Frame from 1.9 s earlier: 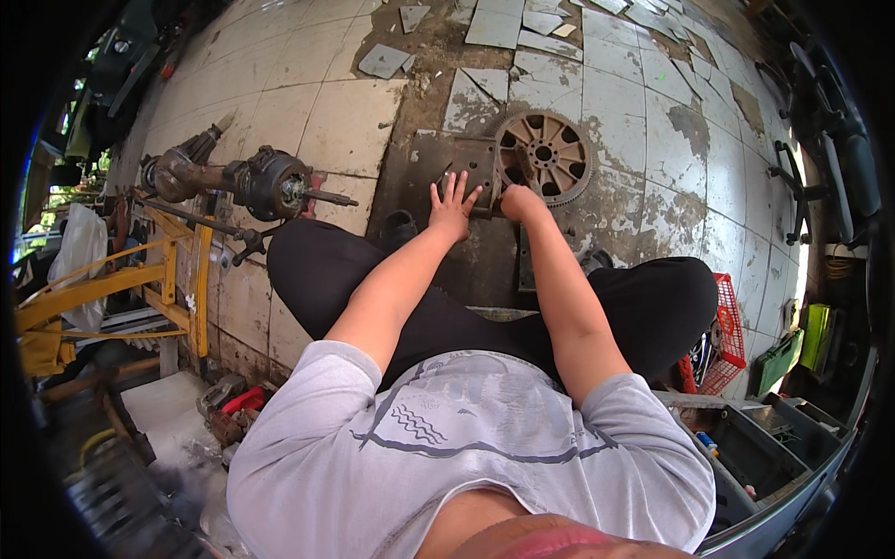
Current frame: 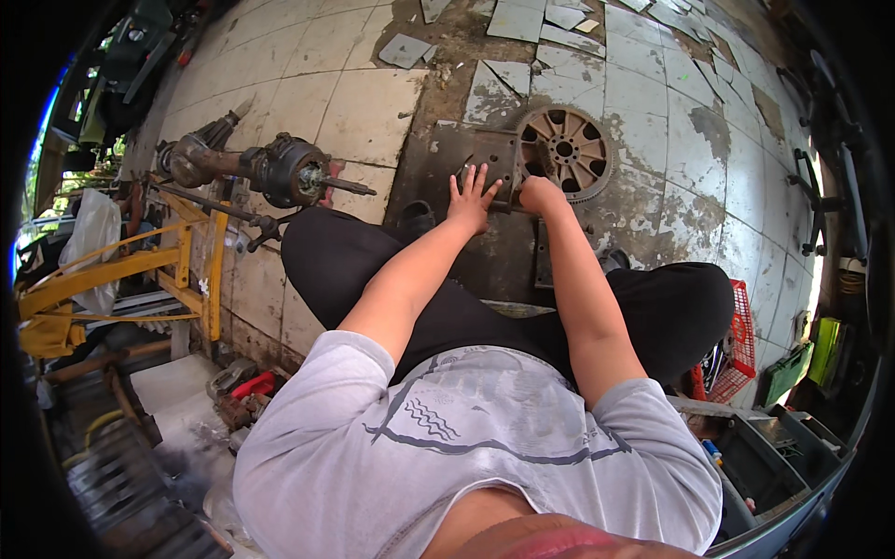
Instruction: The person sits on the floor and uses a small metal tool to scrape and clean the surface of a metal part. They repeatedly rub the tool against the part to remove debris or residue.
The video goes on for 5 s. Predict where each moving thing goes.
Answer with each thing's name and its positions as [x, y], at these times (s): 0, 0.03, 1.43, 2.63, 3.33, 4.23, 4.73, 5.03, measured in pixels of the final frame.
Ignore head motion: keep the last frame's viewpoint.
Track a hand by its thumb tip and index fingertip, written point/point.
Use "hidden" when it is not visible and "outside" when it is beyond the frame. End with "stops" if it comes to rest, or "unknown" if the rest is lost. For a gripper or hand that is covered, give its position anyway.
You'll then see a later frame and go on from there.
right hand: [526, 198]/[526, 198] [525, 200]/[525, 199] [522, 203]/[523, 201] [527, 202]/[525, 199] [524, 200]/[522, 200] [528, 199]/[525, 196] [538, 184]/[533, 185] [551, 181]/[540, 176]

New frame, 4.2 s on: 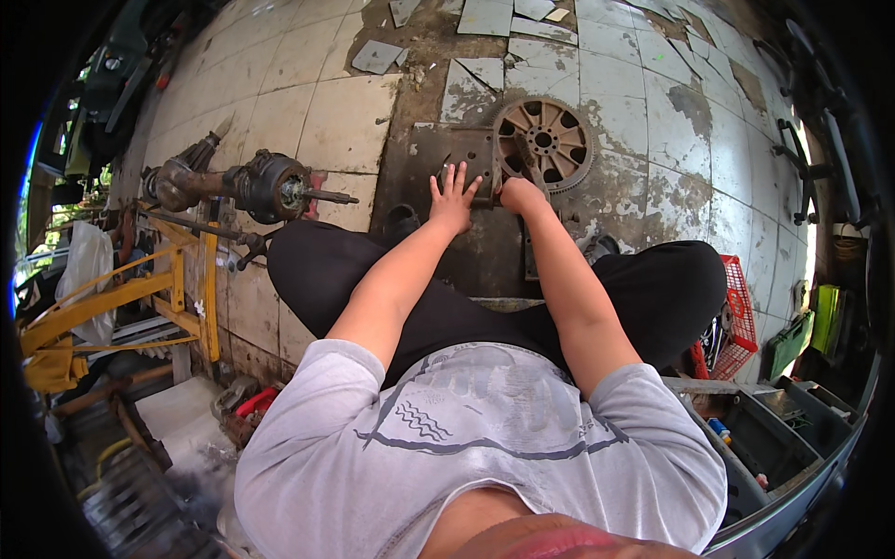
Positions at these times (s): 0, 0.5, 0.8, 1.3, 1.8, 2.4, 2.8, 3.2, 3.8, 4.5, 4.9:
right hand: [510, 192]/[507, 190] [518, 176]/[513, 178] [531, 171]/[519, 167] [516, 188]/[512, 188] [510, 189]/[510, 190] [509, 194]/[507, 193] [511, 191]/[508, 189] [511, 195]/[510, 194] [507, 192]/[508, 192] [510, 191]/[515, 192] [517, 189]/[516, 190]

